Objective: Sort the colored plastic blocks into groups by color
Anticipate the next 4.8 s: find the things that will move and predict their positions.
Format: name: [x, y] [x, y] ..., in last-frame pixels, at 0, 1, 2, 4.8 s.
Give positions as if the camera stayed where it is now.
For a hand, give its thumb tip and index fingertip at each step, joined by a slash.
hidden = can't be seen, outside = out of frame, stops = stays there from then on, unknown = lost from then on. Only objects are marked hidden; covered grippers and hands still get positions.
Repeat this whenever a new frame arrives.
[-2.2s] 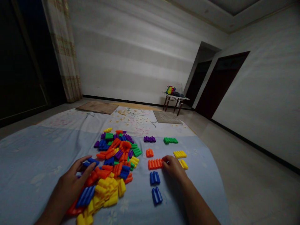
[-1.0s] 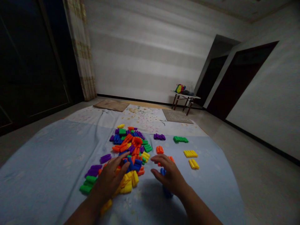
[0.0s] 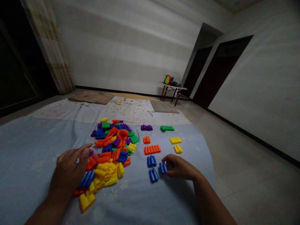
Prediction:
blue two-peg block: [163, 167] [160, 175] stops
blue two-peg block: [123, 157] [123, 157] [135, 169] [159, 160]
left hand: [89, 153]/[93, 147] [75, 152]/[81, 150] [77, 153]/[84, 149] [81, 153]/[87, 151]
right hand: [168, 174]/[162, 163] [159, 162]/[157, 159] [141, 175]/[136, 168] unknown

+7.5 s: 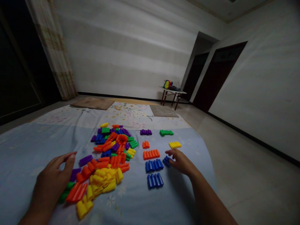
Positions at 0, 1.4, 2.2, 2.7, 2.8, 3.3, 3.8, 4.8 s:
blue three-peg block: [167, 161] [166, 178] stops
left hand: [74, 158]/[75, 156] [73, 160]/[75, 158] [73, 161]/[77, 159] [80, 162]/[84, 160] [82, 162]/[86, 161] [81, 162]/[85, 161] [97, 165]/[100, 161] [111, 188]/[111, 178]
right hand: [170, 162]/[164, 154] [165, 188]/[159, 175] [161, 155]/[160, 154] [136, 167]/[132, 164] [115, 180]/[109, 175] [113, 190]/[103, 181] [126, 176]/[120, 170] [118, 193]/[116, 176]

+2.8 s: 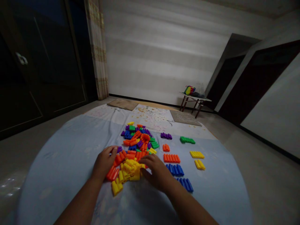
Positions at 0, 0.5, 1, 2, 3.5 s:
left hand: [118, 149]/[119, 149] [117, 148]/[119, 149] [129, 154]/[130, 151] [138, 176]/[137, 168] [122, 148]/[122, 147]
right hand: [142, 170]/[138, 164] [139, 178]/[132, 168] [150, 170]/[145, 163] [143, 182]/[142, 167] [149, 172]/[146, 163]

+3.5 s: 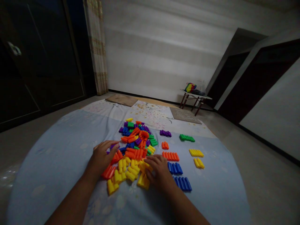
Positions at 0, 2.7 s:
left hand: [119, 146]/[119, 144] [109, 145]/[109, 144]
right hand: [147, 170]/[144, 161] [206, 160]/[198, 149]

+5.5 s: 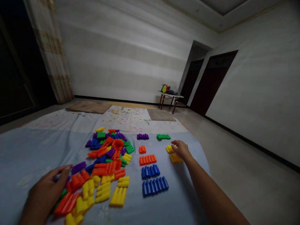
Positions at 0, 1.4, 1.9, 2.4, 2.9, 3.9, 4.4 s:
yellow two-peg block: [124, 182] [173, 140] [180, 148] stops
yellow three-peg block: [118, 196] [118, 196] [118, 196] [118, 196] [119, 197] [164, 146] [163, 149]
right hand: [173, 146]/[171, 144] [173, 143]/[173, 139] [180, 146]/[180, 146] [180, 144]/[177, 142] [118, 208]/[119, 187] [164, 150]/[160, 142] [166, 153]/[160, 146]

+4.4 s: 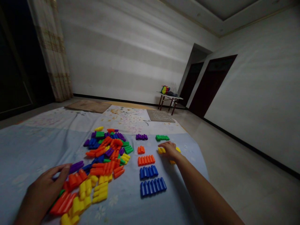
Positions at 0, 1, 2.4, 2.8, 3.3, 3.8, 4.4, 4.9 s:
yellow three-peg block: [100, 193] [100, 193] [163, 147] [164, 149] [167, 150] stops
yellow three-peg block: [105, 179] [105, 179] [105, 179] [105, 179] [105, 179] [106, 185] [108, 193] [159, 148]
right hand: [164, 154]/[158, 147] [132, 174]/[123, 168] [166, 151]/[159, 144] [168, 153]/[161, 147] [121, 179]/[113, 171] [111, 189]/[109, 181] [107, 208]/[110, 189] [162, 154]/[156, 144]

